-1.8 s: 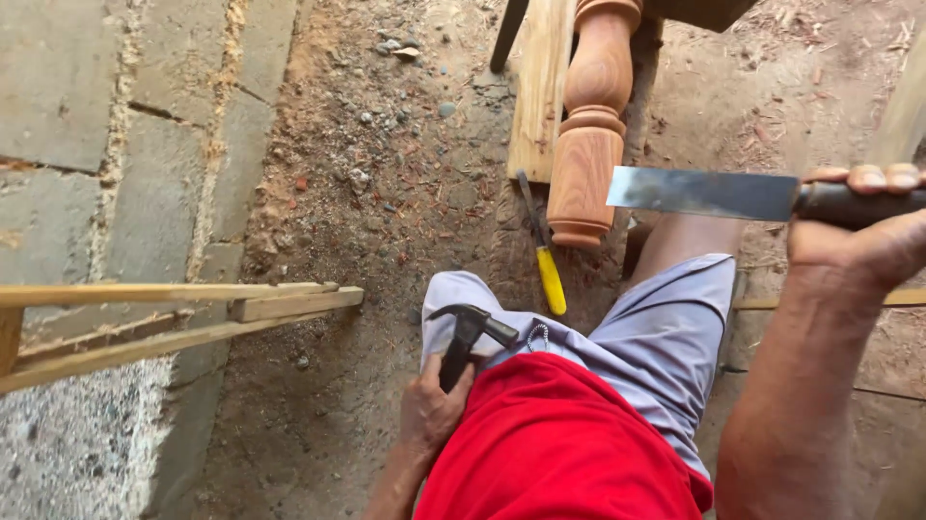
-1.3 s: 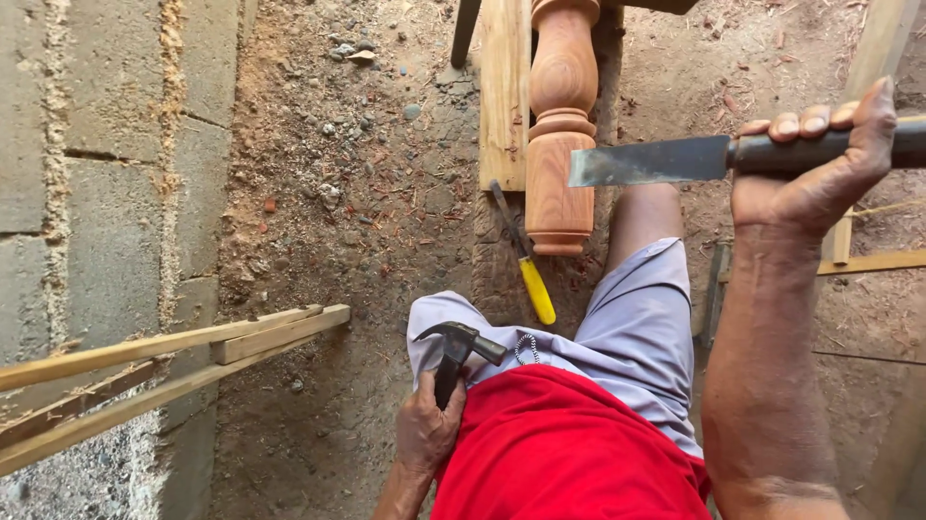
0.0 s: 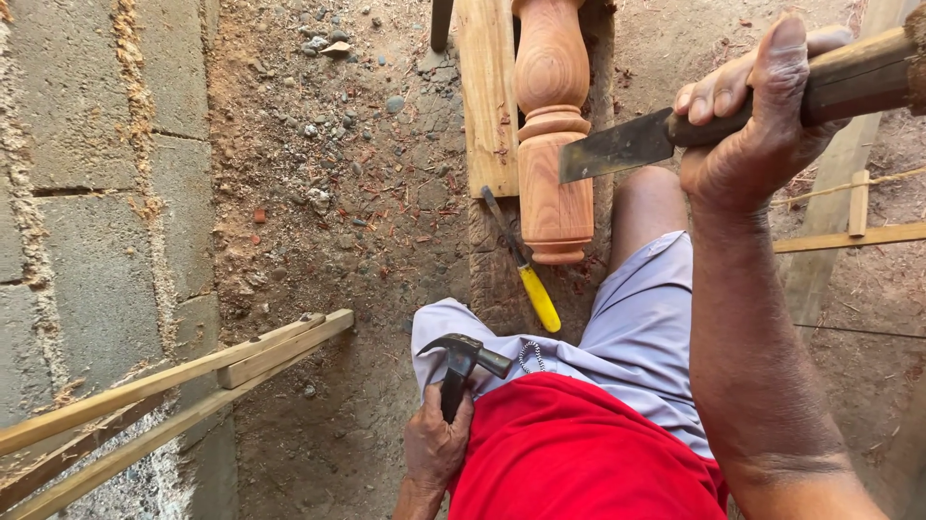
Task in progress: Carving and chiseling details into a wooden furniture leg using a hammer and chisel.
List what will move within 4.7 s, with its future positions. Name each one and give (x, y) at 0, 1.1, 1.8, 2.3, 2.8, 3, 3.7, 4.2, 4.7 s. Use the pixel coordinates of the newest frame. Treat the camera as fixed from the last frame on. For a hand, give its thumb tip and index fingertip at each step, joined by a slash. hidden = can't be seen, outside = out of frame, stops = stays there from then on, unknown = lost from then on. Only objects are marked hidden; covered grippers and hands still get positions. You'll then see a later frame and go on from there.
claw hammer: (457, 376) (458, 376) (457, 374) (460, 375) (398, 277) (457, 171) (485, 132) (476, 159) (385, 363)
wide chisel with dark wooden handle: (687, 127) (666, 124) (684, 84) (688, 93) (606, 73) (554, 97) (540, 72) (558, 84) (575, 59)
left hand: (468, 395)/(452, 394) (470, 397)/(454, 391) (469, 394)/(450, 389) (471, 396)/(456, 391) (437, 337)/(374, 284) (469, 278)/(374, 205) (491, 242)/(472, 120) (492, 277)/(460, 165) (431, 396)/(351, 349)
right hand: (789, 40)/(771, 81) (725, 28)/(758, 40) (626, 44)/(668, 48) (630, 56)/(669, 60) (558, 74)/(605, 58) (521, 94)/(544, 58) (500, 95)/(513, 87) (502, 94)/(510, 99) (527, 56)/(540, 94)

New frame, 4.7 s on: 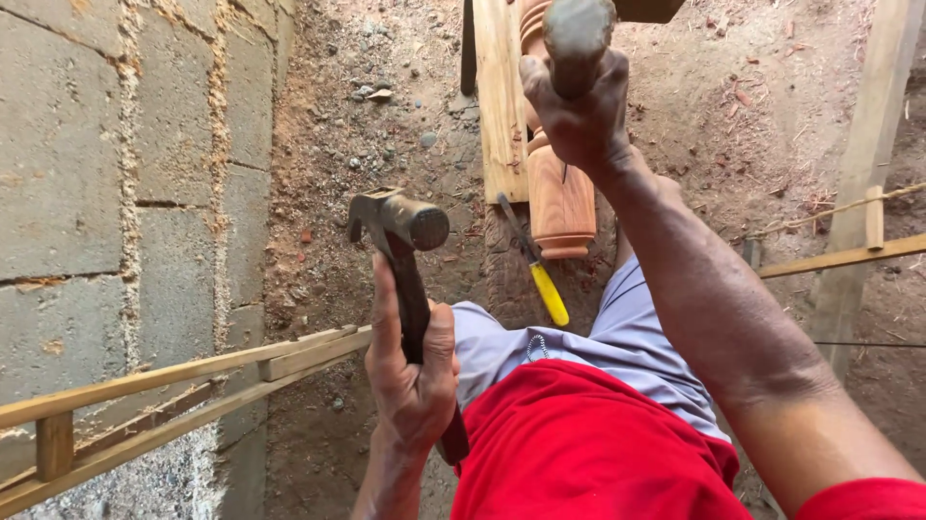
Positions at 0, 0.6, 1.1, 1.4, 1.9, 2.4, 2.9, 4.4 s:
claw hammer: (405, 282) (410, 258) (405, 235) (410, 215) (461, 129) (547, 41) (520, 58) (388, 148)
wide chisel with dark wooden handle: (574, 58) (593, 86) (594, 104) (590, 108) (573, 130) (585, 100) (576, 113) (593, 96)
left hand: (442, 317)/(379, 264) (438, 289)/(380, 236) (435, 270)/(376, 215) (443, 261)/(380, 202) (486, 209)/(429, 117) (521, 163)/(506, 47) (508, 170)/(492, 56) (412, 213)/(351, 121)
right hand: (536, 57)/(547, 87) (535, 81)/(537, 99) (540, 98)/(545, 109) (536, 106)/(544, 116) (541, 113)/(551, 119) (543, 131)/(555, 131) (538, 135)/(552, 129) (534, 101)/(547, 102)

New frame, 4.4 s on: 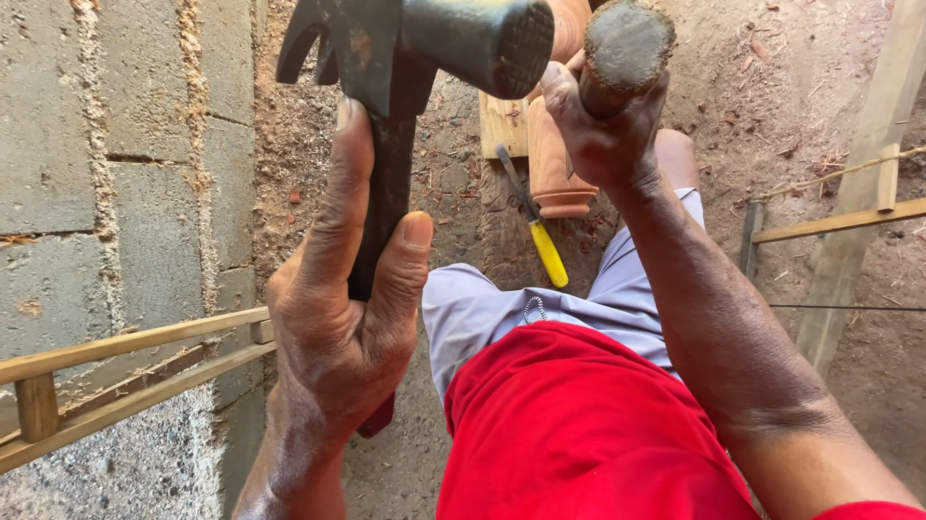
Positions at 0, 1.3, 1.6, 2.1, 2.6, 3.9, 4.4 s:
claw hammer: (391, 152) (478, 97) (477, 88) (566, 55) (587, 11) (469, 144) (408, 180)
wide chisel with dark wooden handle: (615, 75) (606, 86) (604, 85) (606, 95) (593, 81) (582, 155) (650, 60)
left hand: (419, 228)/(344, 120) (468, 207)/(419, 100) (463, 206)/(416, 93) (531, 193)/(520, 76) (522, 173)/(529, 30) (472, 237)/(419, 117) (431, 257)/(369, 150)
right hand: (548, 79)/(562, 81) (542, 82)/(546, 88) (538, 88)/(544, 93) (543, 101)/(552, 105) (546, 139)/(552, 141) (569, 56)/(566, 56) (588, 51)/(599, 68)

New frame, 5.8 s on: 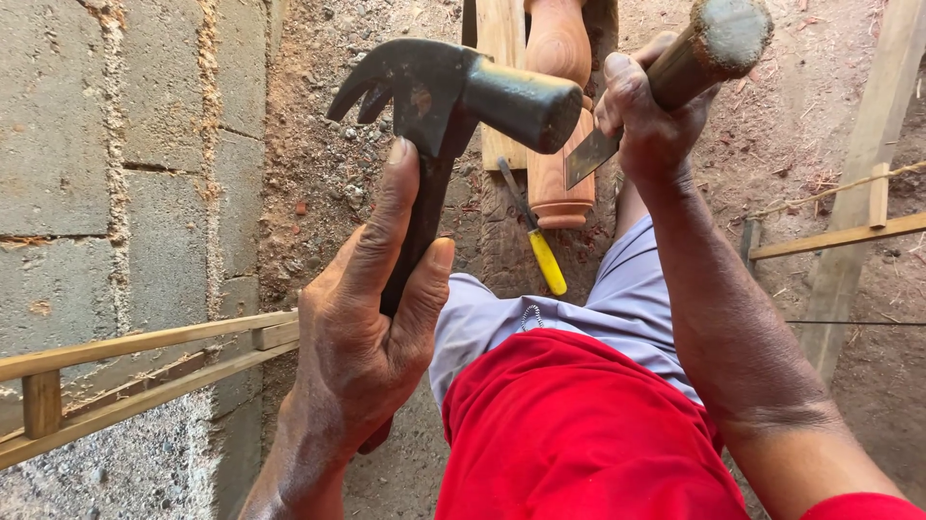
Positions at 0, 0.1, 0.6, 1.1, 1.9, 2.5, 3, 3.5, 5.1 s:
claw hammer: (431, 181) (432, 179) (425, 180) (426, 185) (435, 179) (562, 90) (571, 85) (373, 196) (493, 317)
wide chisel with dark wooden handle: (680, 75) (681, 75) (686, 79) (679, 89) (629, 94) (591, 97) (576, 113) (596, 5) hidden
turned wooden furniture leg: (557, 61) (557, 61) (557, 61) (557, 61) (557, 61) (557, 61) (557, 61) (557, 61) (570, 86)
left hand: (443, 252)/(398, 160) (442, 251)/(396, 163) (438, 249)/(390, 163) (438, 248)/(391, 160) (448, 251)/(399, 162) (527, 201)/(526, 79) (528, 200)/(535, 84) (437, 251)/(382, 195) (602, 228)/(527, 168)
right hand: (619, 66)/(635, 76) (620, 65)/(634, 76) (623, 70)/(640, 86) (614, 79)/(633, 89) (565, 103)/(576, 101) (534, 115)/(540, 105) (521, 101)/(527, 85) (552, 28)/(562, 28) unknown

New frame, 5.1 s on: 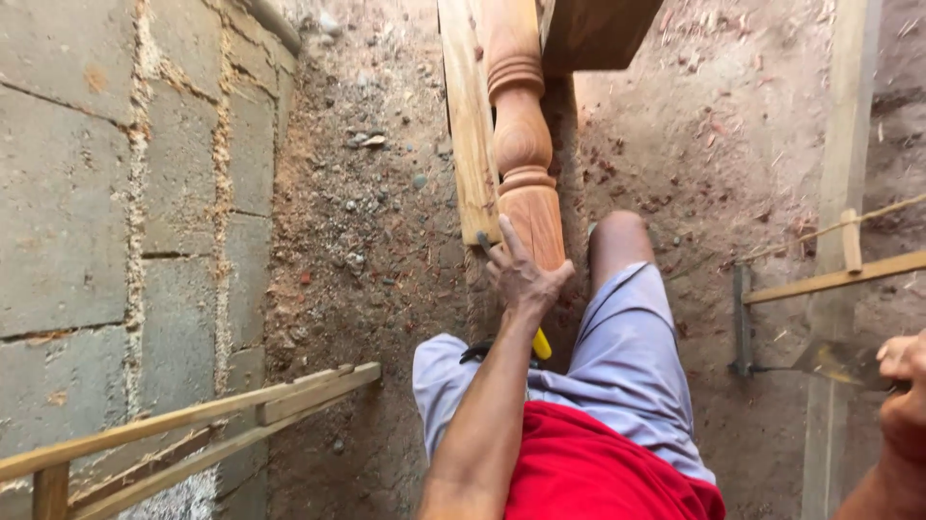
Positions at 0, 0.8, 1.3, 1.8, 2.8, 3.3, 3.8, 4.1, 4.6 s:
claw hammer: (476, 352) (476, 352) (476, 352) (476, 352) (481, 362) (495, 353) stops
wide chisel with dark wooden handle: hidden (847, 382) (862, 370) (797, 241) (532, 158) (524, 171) (525, 164) stops
turned wooden furniture leg: (522, 144) (521, 151) (501, 152) (497, 163) stops
left hand: (569, 267)/(496, 215) (568, 274)/(495, 228) (565, 277)/(500, 230) (579, 297)/(505, 232) (454, 405)/(453, 377) (468, 400)/(481, 354) stops

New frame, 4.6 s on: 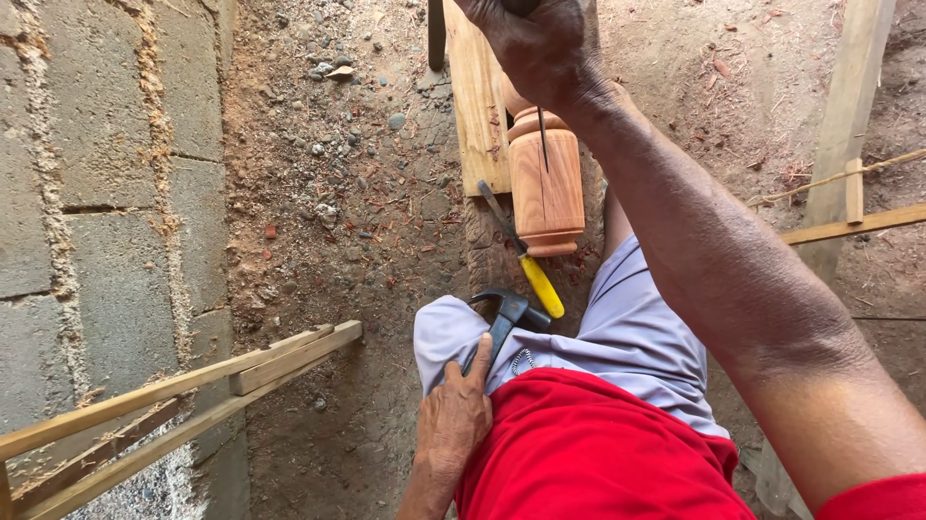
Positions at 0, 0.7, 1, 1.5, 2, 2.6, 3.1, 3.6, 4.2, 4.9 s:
claw hammer: (498, 332) (498, 333) (498, 332) (497, 333) (469, 350) (384, 286) (368, 150) (535, 73) (526, 99) (356, 187)
wide chisel with dark wooden handle: (541, 124) (539, 126) (540, 126) (539, 130) (567, 47) (536, 60) (540, 76) (551, 91) (545, 105) (520, 30)
left hand: (476, 391)/(482, 336) (477, 394)/(482, 337) (476, 395)/(483, 337) (477, 393)/(482, 337) (461, 391)/(452, 338) (418, 337)/(349, 270) (402, 227)/(291, 133) (490, 191)/(500, 78) (500, 184)/(503, 73) (397, 267)/(285, 139)
right hand: outside/(470, 20) outside/(470, 23) outside/(469, 28) outside/(477, 33) (501, 39)/(527, 68) (471, 79)/(504, 105) (476, 93)/(504, 119) (487, 99)/(494, 87) (496, 102)/(504, 94) (475, 18)/(467, 13)

